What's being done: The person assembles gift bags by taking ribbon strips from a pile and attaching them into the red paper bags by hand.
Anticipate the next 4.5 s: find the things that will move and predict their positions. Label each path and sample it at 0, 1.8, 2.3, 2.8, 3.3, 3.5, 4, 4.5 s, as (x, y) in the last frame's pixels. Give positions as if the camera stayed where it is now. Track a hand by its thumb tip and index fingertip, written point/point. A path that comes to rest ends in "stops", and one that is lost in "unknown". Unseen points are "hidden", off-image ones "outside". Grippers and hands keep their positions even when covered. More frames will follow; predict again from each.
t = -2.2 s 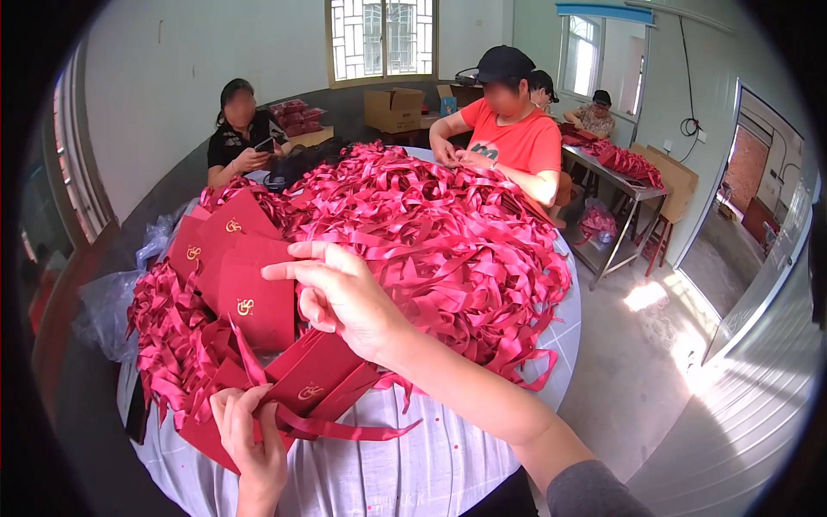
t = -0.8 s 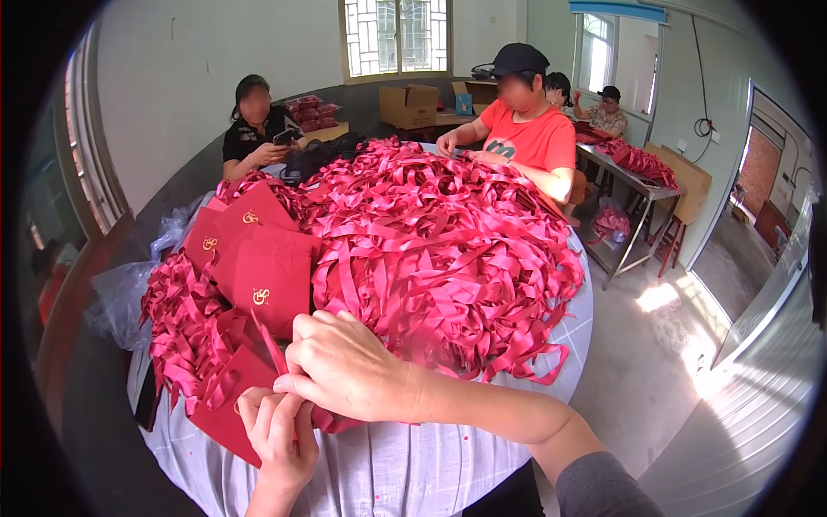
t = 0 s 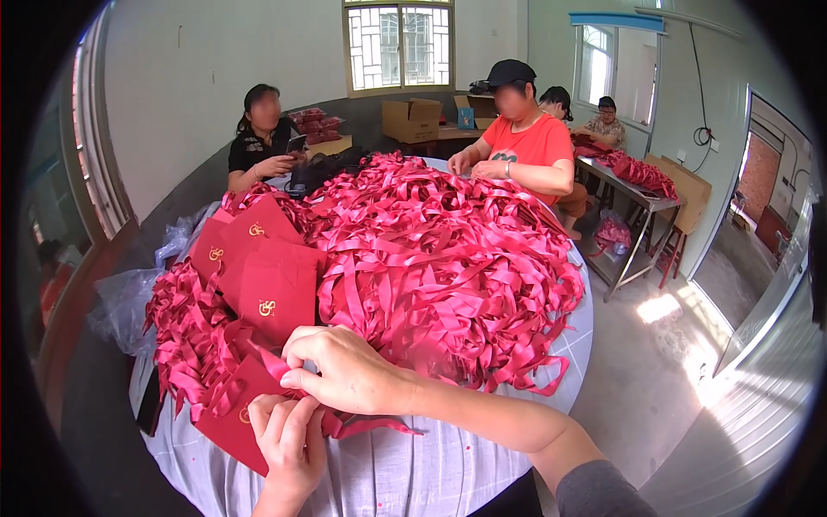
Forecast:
red paper gift bag with gold logo: (317, 403) (328, 390) (330, 393) (318, 393) (340, 363) (335, 371) (327, 368) (322, 365)
pink satin ribbon strip: (323, 420) (336, 366) (364, 343) (316, 363) (334, 374) (331, 376) (338, 377) (342, 384)
left hand: (313, 414)/(313, 399) (276, 385)/(273, 381) (286, 386)/(287, 369) (287, 366)/(283, 352) (298, 341)/(297, 333) (296, 340)/(303, 331) (300, 339)/(304, 326) (303, 344)/(301, 331)
right hand: (289, 377)/(301, 370) (375, 339)/(376, 334) (380, 306)/(380, 294) (292, 324)/(291, 279) (329, 306)/(312, 286) (328, 322)/(324, 311) (327, 323)/(325, 319) (327, 334)/(326, 329)

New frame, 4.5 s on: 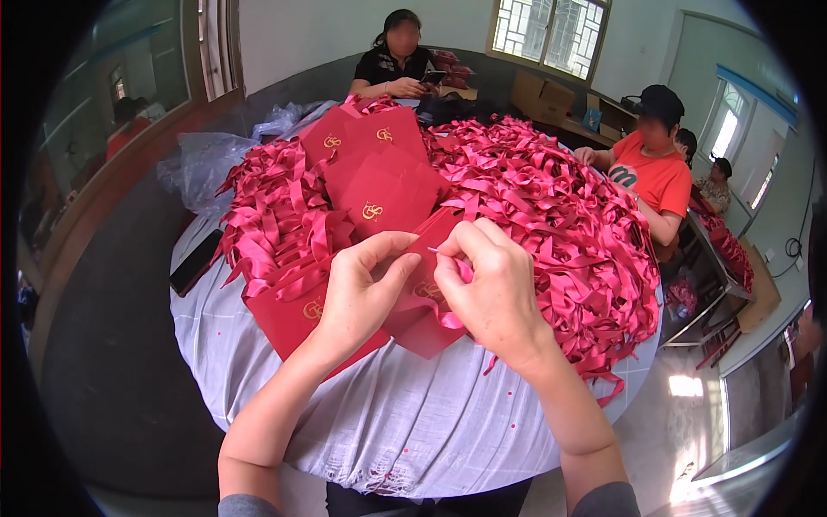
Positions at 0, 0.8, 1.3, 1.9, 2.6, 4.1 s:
red paper gift bag with gold logo: (428, 287) (419, 289) (436, 298) (450, 322) (463, 320) (459, 313)
pink satin ribbon strip: (443, 314) (426, 323) (446, 312) (451, 292) (445, 285) (457, 267)
left hand: (416, 259)/(416, 246) (409, 267)/(415, 248) (414, 277)/(428, 251) (434, 311)/(443, 295) (445, 327)/(456, 312) (441, 312)/(442, 300)
right hand: (450, 258)/(454, 252) (435, 259)/(444, 259) (448, 267)/(452, 242) (458, 289)/(457, 292) (448, 285)/(447, 289) (453, 258)/(445, 257)

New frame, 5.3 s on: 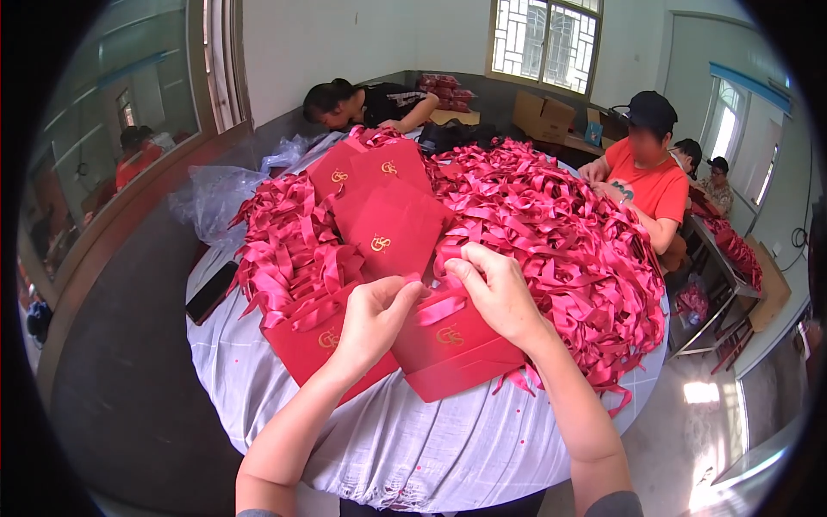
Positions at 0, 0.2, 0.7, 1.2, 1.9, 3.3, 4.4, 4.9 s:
red paper gift bag with gold logo: (452, 344) (446, 354) (455, 382) (454, 393) (457, 393) (424, 346) (446, 335) (456, 344)
pink satin ribbon strip: (439, 308) (432, 308) (456, 328) (461, 333) (469, 321) (415, 271) (435, 277) (443, 291)
left hand: (419, 286)/(425, 296) (408, 282)/(398, 295) (437, 311)/(427, 315) (447, 321)/(424, 329) (466, 351)/(451, 332) (400, 281)/(406, 262) (411, 297)/(422, 276) (411, 309)/(434, 267)
right hand: (452, 260)/(464, 273) (444, 268)/(453, 279) (446, 278)/(432, 288) (442, 266)/(429, 277) (443, 275)/(432, 285) (421, 312)/(426, 297) (466, 297)/(452, 262) (453, 289)/(450, 286)

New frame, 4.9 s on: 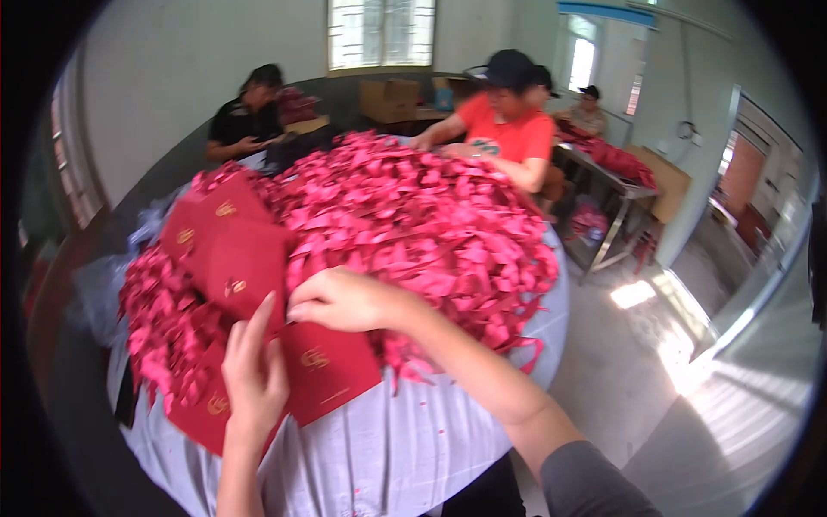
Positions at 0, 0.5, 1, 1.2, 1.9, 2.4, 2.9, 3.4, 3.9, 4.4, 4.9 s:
red paper gift bag with gold logo: (323, 367) (319, 376) (316, 388) (324, 383) (318, 393) (326, 397) (298, 383) (289, 398) (287, 388) (309, 395) (316, 364)
pink satin ribbon strip: (289, 321) (279, 346) (272, 350) (284, 337) (296, 358) (294, 361) (253, 361) (248, 380) (245, 369) (264, 369) (277, 339)
pink satin ribbon strip: hidden hidden hidden hidden hidden hidden hidden (365, 351) (411, 343) (557, 346) (472, 393)
left hand: (268, 350)/(269, 303) (267, 359)/(258, 349) (288, 382)/(273, 376) (294, 384)/(294, 371) (301, 392)/(292, 384) (266, 398)/(272, 389) (250, 405)/(251, 389) (255, 421)/(252, 405) (250, 406)/(248, 390) (266, 406)/(266, 390) (278, 379)/(280, 364)
right hand: (296, 316)/(296, 312) (296, 334)/(287, 323) (253, 322)/(287, 336) (272, 298)/(305, 324) (337, 379)/(328, 370) (682, 252)/(672, 248) (562, 265)/(553, 254) (366, 348)/(356, 340) (395, 331)/(390, 328) (561, 319)/(529, 299) (404, 345)/(388, 345)

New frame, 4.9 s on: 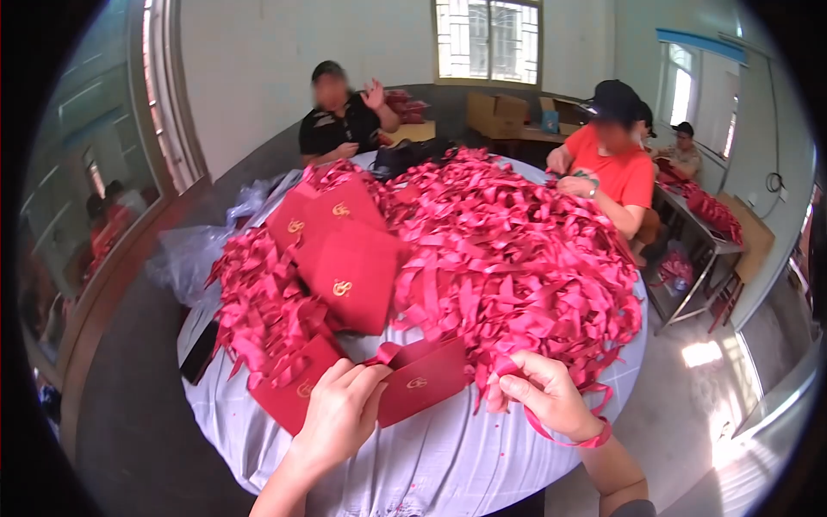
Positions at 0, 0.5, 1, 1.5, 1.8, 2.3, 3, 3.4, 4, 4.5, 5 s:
red paper gift bag with gold logo: (419, 380) (402, 388) (407, 390) (407, 389) (410, 391) (416, 388) (422, 397) (418, 407) (425, 423) (433, 423) (437, 423)
pink satin ribbon strip: (388, 352) (379, 357) (380, 349) (380, 352) (381, 354) (388, 358) (396, 363) (401, 365) (409, 366) hidden hidden
pink satin ribbon strip: (549, 433) (505, 449) (484, 453) (482, 457) (483, 461) (485, 463) (493, 465) (510, 471) (527, 445) (542, 420) (518, 412)
left hand: (379, 386)/(385, 374) (368, 388)/(374, 371) (360, 377)/(371, 365) (365, 381)/(375, 367) (377, 389)/(376, 369) (381, 395)/(384, 376) (387, 399)/(390, 379) (388, 404)/(395, 382) (415, 417)/(410, 395) (434, 437)/(428, 421) (408, 429)/(407, 415)
right hand: (504, 381)/(490, 378) (426, 379)/(413, 385) (400, 380)/(397, 377) (395, 381)/(396, 374) (399, 386)/(401, 382) (401, 392)/(407, 395) (404, 394)/(410, 395) (410, 399)/(417, 380) (421, 401)/(419, 385) (429, 410)/(423, 412) (404, 407)/(411, 409)

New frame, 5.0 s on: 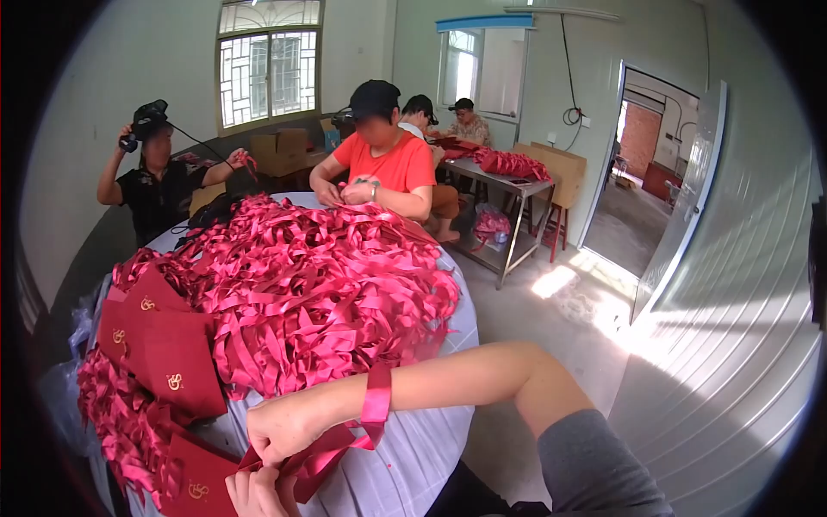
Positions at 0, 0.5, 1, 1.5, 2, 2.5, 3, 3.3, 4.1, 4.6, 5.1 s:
red paper gift bag with gold logo: (308, 463) (312, 464) (305, 451) (304, 452) (304, 444) (309, 449) (308, 446) (313, 449) (310, 443) (312, 448) (314, 449)
pink satin ribbon strip: (372, 420) (372, 456) (300, 482) (302, 475) (311, 471) (331, 462) (339, 453) (343, 443) (342, 483) (352, 450) (327, 464)
left hand: (286, 479)/(274, 467) (288, 485)/(276, 475) (294, 474)/(277, 468) (296, 470)/(274, 446) (286, 470)/(278, 457) (274, 469)/(270, 458) (273, 461)/(264, 452) (277, 457)/(274, 449) (293, 440)/(288, 424) (285, 426)/(287, 408) (297, 428)/(291, 413)
right hand: (273, 461)/(282, 460) (250, 452)/(258, 459) (192, 387)/(201, 400) (245, 406)/(245, 404) (333, 483)/(336, 470) (404, 453)/(398, 451) (423, 434)/(414, 427) (425, 414)/(422, 403) (395, 447)/(361, 437) (334, 424)/(327, 417) (326, 421)/(326, 415)

